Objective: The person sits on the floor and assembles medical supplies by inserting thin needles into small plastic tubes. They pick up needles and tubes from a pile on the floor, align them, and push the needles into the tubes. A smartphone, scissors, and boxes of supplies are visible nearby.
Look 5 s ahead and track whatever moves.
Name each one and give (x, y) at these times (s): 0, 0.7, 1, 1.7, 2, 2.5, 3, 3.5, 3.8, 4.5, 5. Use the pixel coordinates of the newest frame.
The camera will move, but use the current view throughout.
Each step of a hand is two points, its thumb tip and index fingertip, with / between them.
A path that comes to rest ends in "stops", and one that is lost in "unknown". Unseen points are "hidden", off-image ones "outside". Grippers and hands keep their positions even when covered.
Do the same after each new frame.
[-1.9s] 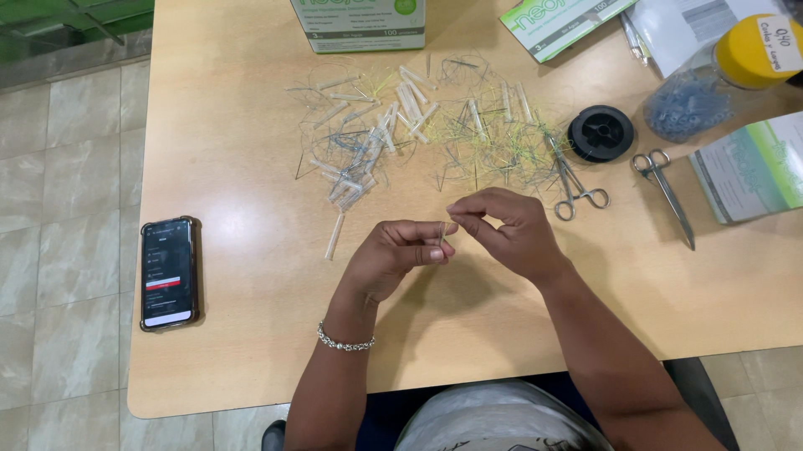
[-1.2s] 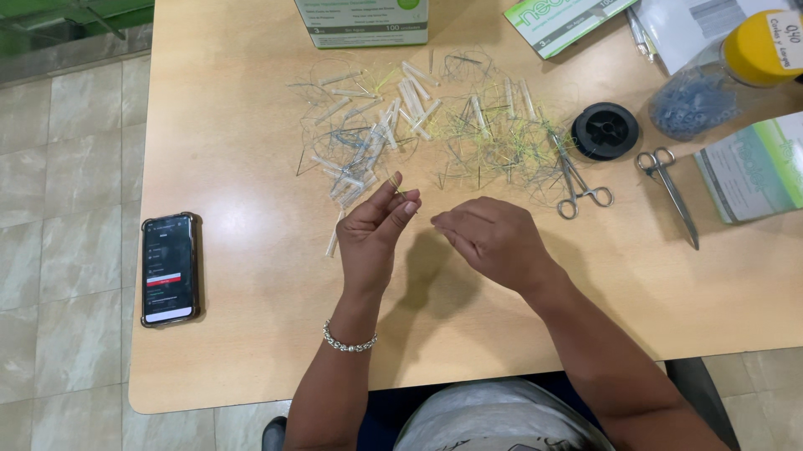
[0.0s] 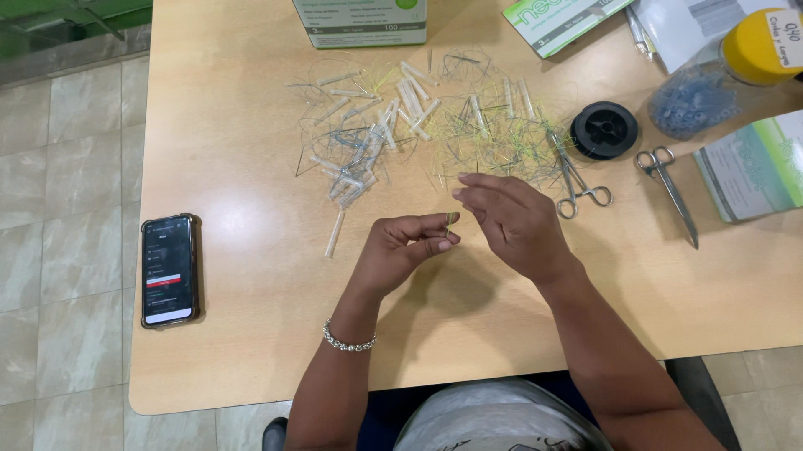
needle with yellow-green thread: (448, 227) (411, 200) (390, 189) (426, 194) (451, 218) (444, 224) (455, 246) (423, 216) (403, 195) (450, 210) (449, 237)
left hand: (454, 249)/(454, 219) (423, 221)/(414, 186) (403, 205)/(386, 173) (431, 215)/(428, 191) (453, 236)/(457, 219) (452, 247)/(451, 220) (458, 268)/(464, 240) (431, 238)/(428, 203) (418, 216)/(404, 182) (448, 230)/(455, 217) (452, 262)/(458, 231)
right hand: (466, 199)/(457, 197) (441, 222)/(436, 217) (439, 224)/(438, 223) (454, 208)/(455, 213) (465, 204)/(462, 206) (463, 211)/(454, 197) (459, 215)/(454, 214) (447, 220)/(450, 225) (442, 225)/(440, 227) (462, 210)/(460, 213) (468, 209)/(461, 210)

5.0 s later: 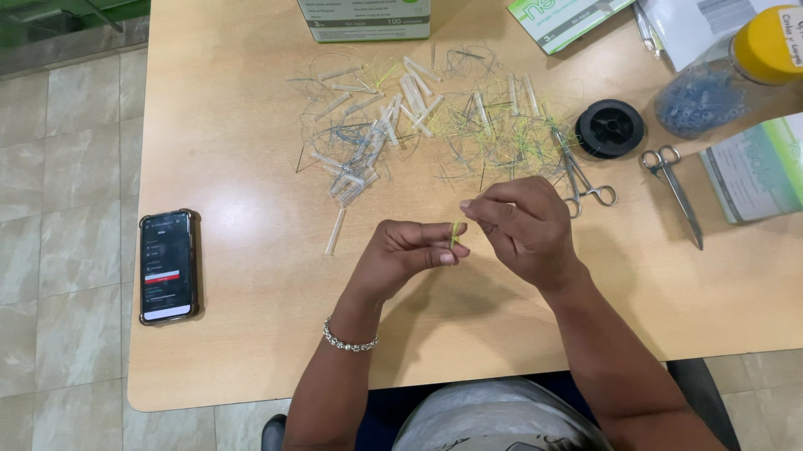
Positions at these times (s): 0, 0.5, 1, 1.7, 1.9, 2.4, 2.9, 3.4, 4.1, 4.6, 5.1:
needle with yellow-green thread: (453, 236) (414, 203) (411, 192) (432, 204) (453, 236) (451, 236) (404, 191) (433, 199) (409, 191) (447, 205) (449, 210)
left hand: (456, 261)/(462, 230) (422, 225)/(417, 190) (424, 211)/(411, 179) (441, 224)/(438, 197) (452, 255)/(459, 229) (446, 260)/(457, 231) (417, 210)/(405, 176) (437, 214)/(435, 191) (423, 209)/(407, 176) (447, 222)/(450, 202) (455, 229)/(457, 212)
right hand: (472, 208)/(465, 208) (448, 221)/(450, 227) (449, 232)/(445, 235) (572, 198)/(537, 165) (473, 220)/(457, 219) (466, 225)/(454, 213) (444, 231)/(440, 229) (453, 229)/(448, 232) (452, 240)/(447, 243) (469, 220)/(463, 226) (454, 224)/(458, 214)

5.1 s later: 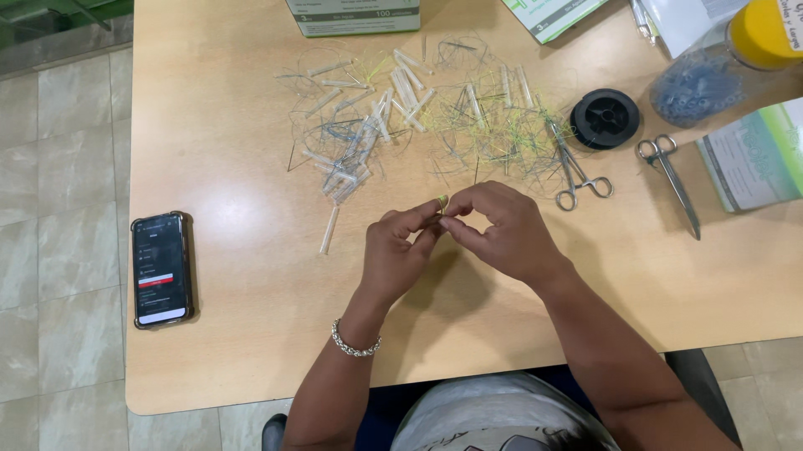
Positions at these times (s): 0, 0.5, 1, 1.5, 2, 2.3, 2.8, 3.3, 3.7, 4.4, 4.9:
needle with yellow-green thread: (442, 205) (453, 222) (455, 251) (457, 250) (454, 249) (455, 243) (455, 243) (451, 231) (449, 228) (451, 220) (440, 230)
left hand: (449, 225)/(450, 207) (453, 244)/(440, 210) (453, 261)/(442, 195) (451, 254)/(438, 189) (451, 249)/(450, 212) (447, 245)/(444, 202) (443, 237)/(444, 195) (447, 229)/(452, 224) (442, 223)/(444, 222) (442, 224)/(447, 221) (442, 231)/(440, 228)
right hand: (447, 220)/(450, 210) (454, 228)/(444, 183) (453, 246)/(444, 236) (460, 241)/(457, 239) (453, 241)/(449, 234) (453, 234)/(450, 230) (458, 234)/(454, 233) (458, 223)/(455, 224) (439, 257)/(426, 205) (444, 232)/(437, 206) (444, 238)/(433, 223)

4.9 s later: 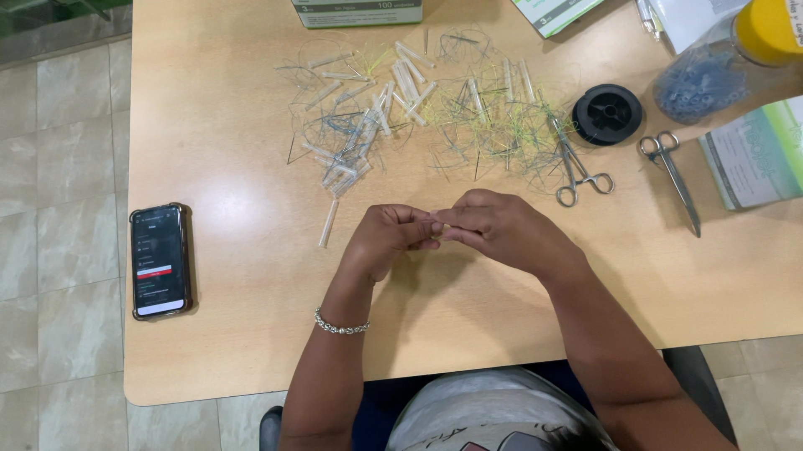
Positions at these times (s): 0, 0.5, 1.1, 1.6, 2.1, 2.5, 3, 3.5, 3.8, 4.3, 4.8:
needle with yellow-green thread: (440, 225) (443, 224) (435, 220) (459, 181) (459, 184) (459, 190) (450, 199) (451, 197) (466, 181) stops
clear plastic tube: (329, 223) (329, 223) (329, 223) (332, 207) (389, 199) (444, 192) (433, 198) (422, 204) (422, 201) (435, 181) (452, 186)
left hand: (442, 227)/(440, 224) (441, 228)/(438, 223) (436, 224)/(433, 220) (346, 210)/(328, 200) (351, 209)/(349, 201) (462, 194)/(457, 188) (445, 202)/(446, 204) (449, 200)/(450, 198) (417, 182)/(429, 169) (431, 188)/(433, 175) (442, 198)/(442, 184)
right hand: (443, 234)/(433, 218) (440, 220)/(439, 213) (438, 218)/(439, 216) (466, 176)/(463, 175) (466, 179)/(462, 178) (461, 185)/(456, 182) (454, 196)/(452, 191) (456, 193)/(452, 188) (471, 176)/(469, 170) (482, 168)/(480, 165) (481, 171)/(479, 171)

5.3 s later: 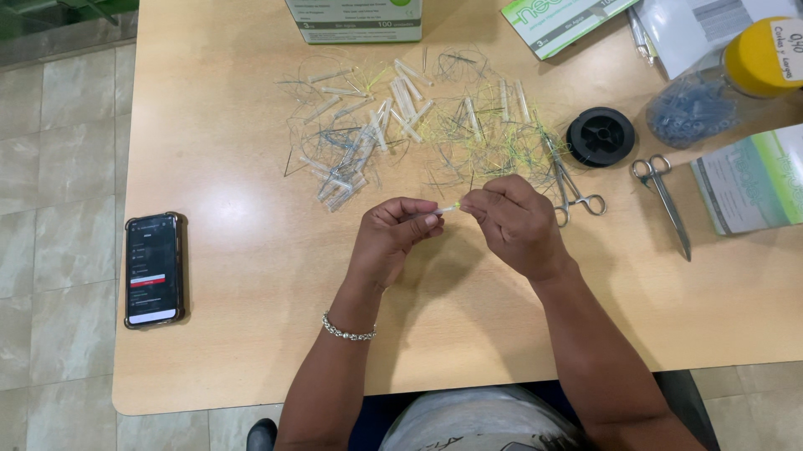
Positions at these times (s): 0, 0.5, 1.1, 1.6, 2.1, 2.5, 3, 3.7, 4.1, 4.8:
needle with yellow-green thread: (455, 207) (450, 214) (445, 218) (445, 222) (443, 220) (443, 219) (440, 229) (442, 226) (444, 221) (455, 215)
clear plastic tube: (439, 212) (439, 216) (436, 220) (438, 223) (436, 222) (434, 222) (436, 231) (436, 228) (437, 224) (437, 221)
left hand: (435, 221)/(433, 206) (448, 221)/(447, 207) (441, 221)/(448, 212) (446, 226)/(446, 216) (444, 224)/(444, 215) (441, 222)/(442, 216) (439, 224)/(439, 226) (436, 224)/(442, 223) (437, 226)/(437, 200) (433, 223)/(436, 202)
right hand: (464, 198)/(463, 197) (458, 205)/(459, 207) (459, 210)/(454, 213) (451, 211)/(451, 214) (450, 210)/(453, 214) (448, 213)/(446, 216) (444, 221)/(443, 219) (449, 219)/(447, 217) (450, 216)/(447, 214) (443, 239)/(447, 192)

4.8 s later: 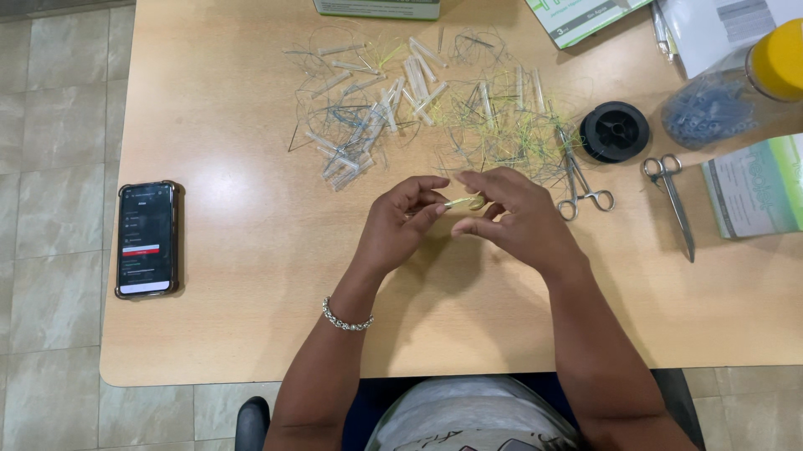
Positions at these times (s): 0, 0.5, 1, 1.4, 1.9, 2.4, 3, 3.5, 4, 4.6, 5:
needle with yellow-green thread: (467, 200) (459, 203) (454, 209) (459, 219) (456, 217) (461, 208) (456, 204) (456, 194) stops
left hand: (443, 208)/(448, 187) (450, 208)/(452, 202) (452, 213)/(454, 213) (453, 223)/(454, 219) (452, 222)/(456, 216) (453, 215)/(459, 206) (454, 209)/(457, 199) (451, 203)/(454, 191) stops
right hand: (453, 224)/(460, 177) (465, 210)/(457, 191) (460, 215)/(453, 201) (463, 223)/(460, 215) (459, 218)/(455, 214) (468, 209)/(468, 200) (461, 209)/(465, 199) (461, 194)/(466, 185) stops

